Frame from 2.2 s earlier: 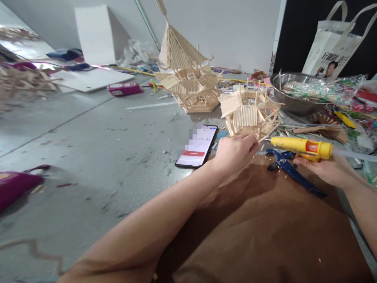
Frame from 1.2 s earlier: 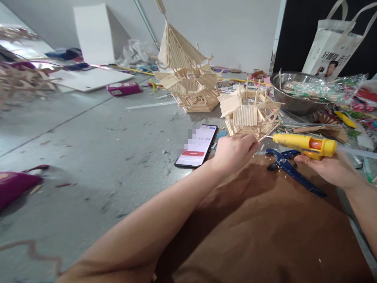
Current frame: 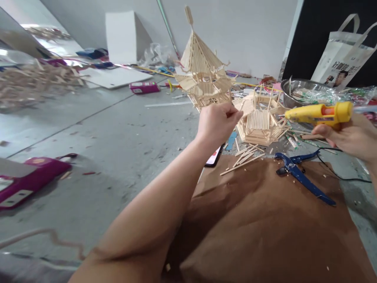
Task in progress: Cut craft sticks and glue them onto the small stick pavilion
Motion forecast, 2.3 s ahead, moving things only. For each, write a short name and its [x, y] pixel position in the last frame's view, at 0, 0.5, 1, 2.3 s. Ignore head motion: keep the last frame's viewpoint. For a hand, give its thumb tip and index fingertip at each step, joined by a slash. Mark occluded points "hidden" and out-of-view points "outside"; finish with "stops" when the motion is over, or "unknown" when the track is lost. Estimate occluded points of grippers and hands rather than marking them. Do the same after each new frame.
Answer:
yellow hot glue gun: [303, 133] [272, 108] [268, 109] [267, 109]
left hand: [241, 114]/[238, 121] [231, 113]/[231, 119] [233, 114]/[233, 119] [234, 113]/[234, 117]

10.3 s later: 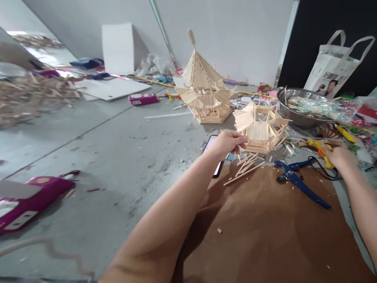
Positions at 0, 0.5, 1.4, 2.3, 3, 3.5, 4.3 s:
right hand: [322, 144]/[332, 153] [264, 114]/[264, 107] [255, 113]/[253, 116] [256, 113]/[254, 116] stops

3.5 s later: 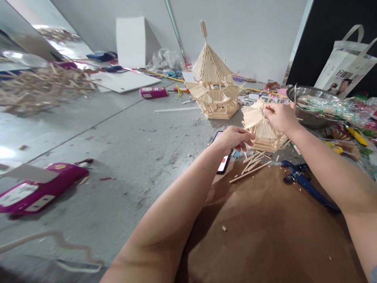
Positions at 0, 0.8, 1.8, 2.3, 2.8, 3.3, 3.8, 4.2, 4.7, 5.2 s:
left hand: [256, 136]/[253, 141] [255, 136]/[254, 141] [257, 136]/[254, 141] [255, 139]/[255, 140] [254, 136]/[254, 141] [252, 136]/[253, 141] [252, 135]/[253, 141] [243, 127]/[239, 138] [300, 200]/[289, 197] [281, 187]/[275, 189]
right hand: [266, 109]/[264, 114] [265, 112]/[264, 116] [260, 130]/[261, 113] [260, 132]/[262, 115] [252, 137]/[258, 123] [251, 138]/[259, 124] [252, 138]/[260, 122] [275, 164]/[271, 158] [276, 206]/[272, 198] [275, 209]/[270, 197]

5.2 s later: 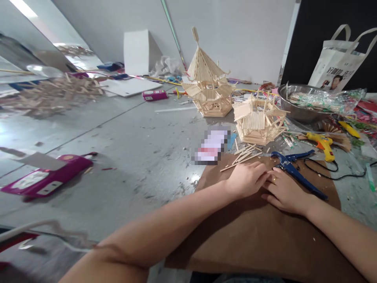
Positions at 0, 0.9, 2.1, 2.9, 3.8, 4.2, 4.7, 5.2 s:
left hand: [267, 175]/[263, 178] [241, 161]/[239, 164] [268, 199]/[267, 195] [245, 157]/[245, 159] [239, 132]/[242, 136] [240, 132]/[243, 127] stops
right hand: [263, 197]/[259, 187] [267, 194]/[263, 192] [283, 157]/[281, 158] [257, 151]/[256, 152] [239, 131]/[241, 114] [242, 129]/[242, 116] [241, 128]/[241, 119] [241, 128]/[242, 115]

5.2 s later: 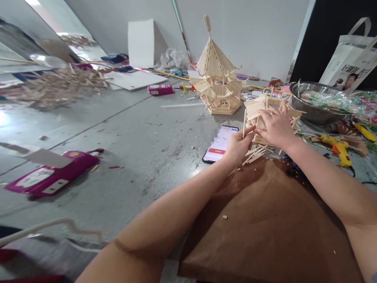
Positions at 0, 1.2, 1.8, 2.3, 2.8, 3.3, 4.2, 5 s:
thin wooden craft stick: [244, 124] [244, 123] [242, 122] [257, 144] [257, 145] [257, 146] [258, 145] [290, 128]
left hand: [255, 133]/[256, 126] [257, 133]/[260, 129] [244, 124]/[252, 132] [253, 136]/[257, 140] [254, 135]/[258, 138] [255, 136]/[257, 130] stops
right hand: [255, 127]/[256, 114] [256, 126]/[258, 121] [255, 127]/[258, 118] [264, 148]/[261, 147] [262, 151]/[260, 150] [261, 151]/[260, 151] [263, 151]/[263, 152] [294, 133]/[291, 133]

